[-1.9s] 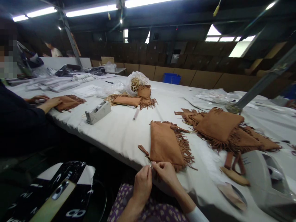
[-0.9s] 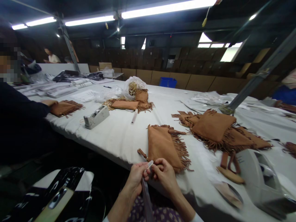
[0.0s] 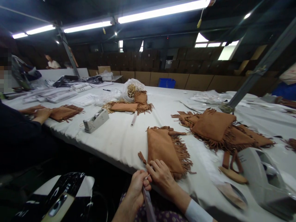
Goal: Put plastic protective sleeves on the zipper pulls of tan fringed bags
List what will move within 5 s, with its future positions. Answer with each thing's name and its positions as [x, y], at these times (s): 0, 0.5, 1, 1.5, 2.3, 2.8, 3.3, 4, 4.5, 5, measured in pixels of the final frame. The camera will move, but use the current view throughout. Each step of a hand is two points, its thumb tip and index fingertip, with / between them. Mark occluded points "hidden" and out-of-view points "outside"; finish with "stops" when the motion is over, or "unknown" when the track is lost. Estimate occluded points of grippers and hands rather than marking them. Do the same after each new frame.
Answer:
tan fringed bag: [165, 151] [165, 150] [166, 150] [169, 151] [165, 148] [164, 148] [165, 147] [166, 147] [167, 145] [166, 144]
long clear plastic sleeve: [148, 200] [150, 193] [160, 187] stops
small clear plastic sleeve: hidden hidden hidden hidden hidden hidden hidden [188, 156] [183, 155] [178, 153]
left hand: [150, 170]/[145, 173] [148, 163]/[147, 167] [154, 166]/[154, 167] [158, 169]/[161, 170] [164, 161]/[165, 161] [164, 163]/[162, 162] [165, 162]/[164, 163] [165, 158]/[165, 160] [166, 159]/[166, 160] [167, 160]/[166, 161]
right hand: [149, 171]/[147, 169] [159, 175]/[152, 169] [160, 182]/[153, 173] [169, 165]/[166, 157] [235, 196]/[230, 198] [230, 173]/[225, 174] [216, 159]/[215, 162] [189, 153]/[185, 156] unknown

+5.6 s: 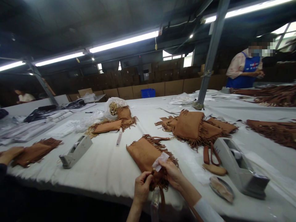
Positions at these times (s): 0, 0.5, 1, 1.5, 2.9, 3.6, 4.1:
tan fringed bag: [148, 156] [148, 157] [149, 156] [151, 160] [148, 169] stops
small clear plastic sleeve: [160, 162] [159, 163] [156, 170] [143, 203] outside outside outside
left hand: [152, 175]/[154, 176] [152, 174]/[154, 176] [152, 176]/[148, 173] [137, 187]/[147, 204] [149, 209]/[154, 216] [149, 212]/[150, 217] [148, 210]/[148, 215]
right hand: [158, 159]/[157, 163] [155, 161]/[155, 169] [151, 175]/[154, 181] [145, 192]/[143, 195] [161, 207]/[147, 200] [156, 221]/outside [147, 211]/[150, 218]

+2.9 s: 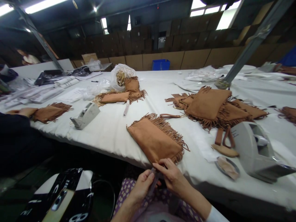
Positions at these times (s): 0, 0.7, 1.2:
right hand: [165, 172]/[153, 165] [159, 181]/[157, 183] [152, 173]/[154, 177]

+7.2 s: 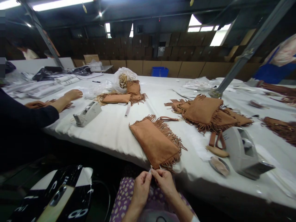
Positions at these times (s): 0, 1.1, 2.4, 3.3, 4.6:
tan fringed bag: [155, 142] [151, 143] [151, 146] [139, 149] [126, 107]
left hand: [151, 172]/[153, 174] [150, 170]/[150, 173] [147, 177]/[150, 174] [137, 155]/[135, 147] [171, 124]/[170, 125]
right hand: [151, 169]/[154, 179] [157, 172]/[157, 181] [153, 174]/[155, 189] [183, 151]/[178, 150] [191, 156]/[189, 152]

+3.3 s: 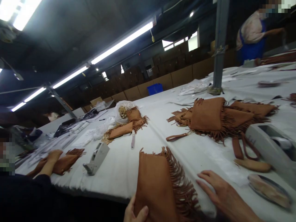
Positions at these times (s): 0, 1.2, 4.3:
tan fringed bag: [157, 185] [129, 137] [129, 137]
tan fringed bag: [207, 115] [208, 117] [172, 154]
left hand: [145, 204]/[144, 189] [177, 144]/[177, 145] [190, 181]/[195, 184]
right hand: [199, 180]/[195, 180] [216, 183]/[212, 177] unknown

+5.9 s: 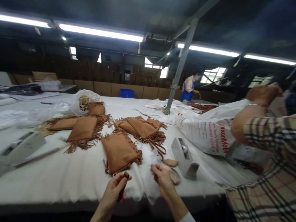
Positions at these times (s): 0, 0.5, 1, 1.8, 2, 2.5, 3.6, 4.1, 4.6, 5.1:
tan fringed bag: [119, 151] [119, 150] [118, 150] [118, 150] [118, 149] [117, 150] [120, 163] [113, 161] [113, 161] [113, 163]
long clear plastic sleeve: [153, 163] [133, 181] [137, 173] [136, 168] [135, 166] [136, 172] outside outside outside [91, 210]
left hand: [128, 176]/[128, 177] [133, 173]/[133, 177] [128, 172]/[129, 173] [129, 177]/[125, 173] [127, 177]/[121, 172] [124, 188]/[125, 179] unknown
right hand: [152, 163]/[153, 168] [133, 180]/[132, 189] [139, 171]/[140, 172] [131, 168]/[129, 170] [128, 170]/[128, 175] [128, 171]/[126, 175] [98, 218]/outside [106, 204]/[105, 204] [97, 193]/[100, 198] [97, 196]/[100, 202]

